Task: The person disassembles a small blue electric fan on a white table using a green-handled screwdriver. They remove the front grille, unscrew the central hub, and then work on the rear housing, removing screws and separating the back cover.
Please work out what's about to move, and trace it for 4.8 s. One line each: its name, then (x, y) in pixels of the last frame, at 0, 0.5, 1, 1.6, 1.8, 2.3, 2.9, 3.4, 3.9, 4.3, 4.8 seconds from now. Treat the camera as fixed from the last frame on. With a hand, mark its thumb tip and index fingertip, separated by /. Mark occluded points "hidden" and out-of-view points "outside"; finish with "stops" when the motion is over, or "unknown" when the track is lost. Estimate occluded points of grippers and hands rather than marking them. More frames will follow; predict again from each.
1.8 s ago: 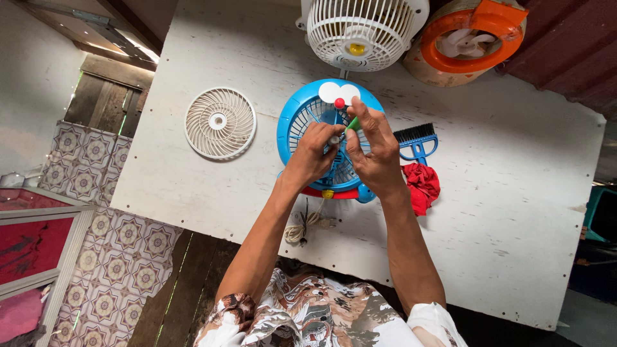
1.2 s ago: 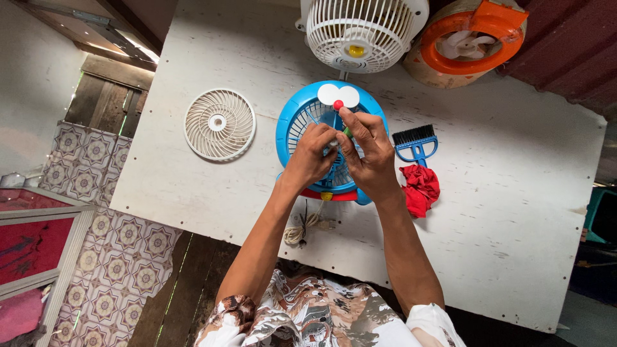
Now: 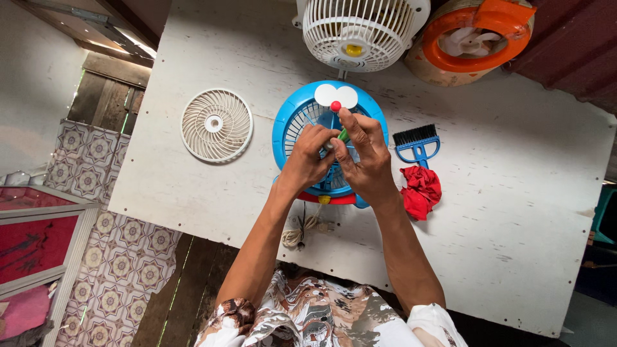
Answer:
green-handled screwdriver: (343, 135) (350, 132) (350, 131) (353, 132) (353, 133) (358, 131) (341, 132) (336, 131) (325, 131) stops
left hand: (336, 150)/(338, 135) (334, 150)/(339, 134) (334, 149)/(339, 134) (336, 151)/(334, 137) (336, 150)/(335, 137) (335, 150)/(335, 136) (327, 150)/(328, 135) (326, 149)/(328, 137) (329, 151)/(326, 143) (329, 151)/(326, 141) (330, 150)/(324, 138)
right hand: (333, 144)/(342, 114) (344, 139)/(352, 109) (347, 139)/(353, 107) (352, 139)/(356, 106) (351, 140)/(353, 108) (359, 138)/(364, 104) (342, 136)/(344, 105) (334, 135)/(337, 104) (316, 138)/(318, 107) (315, 138)/(314, 110) (322, 138)/(320, 103)

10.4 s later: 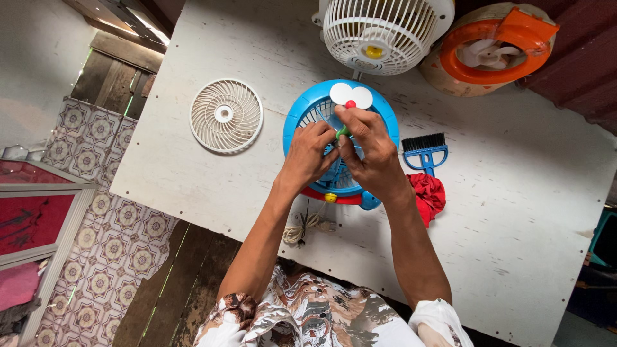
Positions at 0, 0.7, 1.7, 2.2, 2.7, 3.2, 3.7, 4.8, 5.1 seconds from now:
green-handled screwdriver: (342, 131) (343, 132) (345, 130) (347, 134) (353, 132) (338, 129) (261, 125) (239, 131) (244, 127)
small white hub cap: hidden hidden (341, 143) (342, 143) (342, 142) (321, 139) (262, 135) (256, 137) (255, 138)
left hand: (341, 149)/(337, 140) (341, 149)/(337, 139) (340, 150)/(339, 138) (340, 150)/(340, 138) (343, 148)/(342, 135) (322, 146)/(322, 128) (266, 140)/(264, 127) (257, 144)/(252, 130) (258, 144)/(252, 127)
right hand: (338, 139)/(339, 111) (335, 140)/(337, 111) (342, 134)/(345, 100) (347, 139)/(344, 101) (343, 135)/(345, 98) (327, 131)/(345, 94) (261, 129)/(255, 94) (245, 138)/(232, 122) (247, 132)/(239, 115)

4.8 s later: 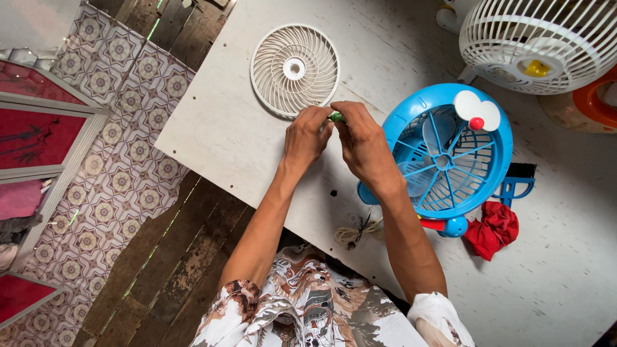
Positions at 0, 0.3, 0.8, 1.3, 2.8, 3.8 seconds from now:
green-handled screwdriver: (336, 117) (347, 116) (438, 137) (543, 184) (502, 168) (517, 189)
left hand: (331, 125)/(331, 108) (333, 126)/(332, 105) (368, 123)/(373, 103) (431, 137)/(437, 104) (434, 139)/(444, 116) (478, 209)/(487, 164)
right hand: (338, 126)/(333, 105) (347, 121)/(348, 100) (447, 136)/(483, 115) (575, 171)/outside (495, 157)/(509, 154) (497, 166)/(501, 169)

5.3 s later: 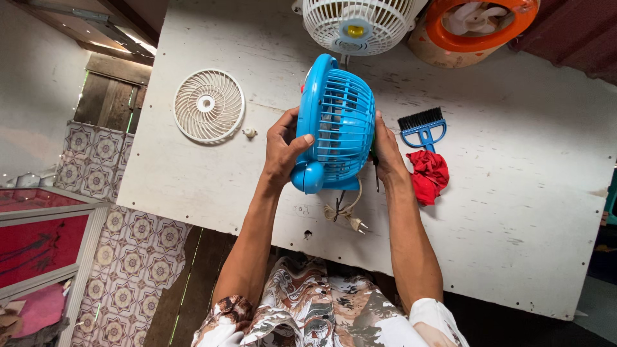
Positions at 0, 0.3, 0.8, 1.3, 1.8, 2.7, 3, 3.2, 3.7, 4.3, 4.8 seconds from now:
small blue electric fan: (334, 127) (332, 127) (327, 127) (320, 129) (320, 133) (320, 135) (314, 136) (317, 140) (311, 142) stops
green-handled screwdriver: (374, 157) (374, 156) (387, 138) (383, 130) (371, 126) (385, 102) (359, 99) (343, 87) (331, 79) (314, 78) (292, 83)
left hand: (311, 141)/(312, 111) (314, 134)/(303, 100) (293, 122)/(282, 95) (271, 128)/(274, 106) (270, 137)/(272, 118) (270, 128)/(271, 114) (278, 120)/(280, 104) (282, 114)/(287, 99) (283, 92)/(299, 86) (265, 79)/(292, 90) (259, 87)/(287, 95)
right hand: (380, 112)/(361, 133) (381, 110)/(361, 127) (383, 113)/(373, 128) (359, 113)/(375, 122) (339, 117)/(367, 121) (378, 96)/(372, 93) (379, 85)/(372, 71) (352, 79)/(357, 63) (327, 71)/(339, 55) (310, 72)/(319, 58) (285, 81)/(294, 67)

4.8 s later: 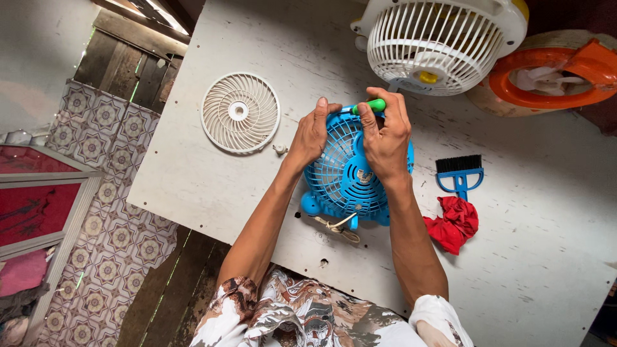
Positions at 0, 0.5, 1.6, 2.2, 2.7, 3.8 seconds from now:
green-handled screwdriver: (363, 108) (358, 108) (357, 106) (350, 102) stops
left hand: (320, 99)/(339, 107) (318, 99)/(339, 109) (315, 99)/(338, 109) (330, 116)/(339, 110) stops
right hand: (359, 105)/(368, 90) (352, 106)/(362, 91) (345, 104)/(353, 98) (337, 103)/(352, 98) (341, 102)/(348, 95) (344, 103)/(348, 88)

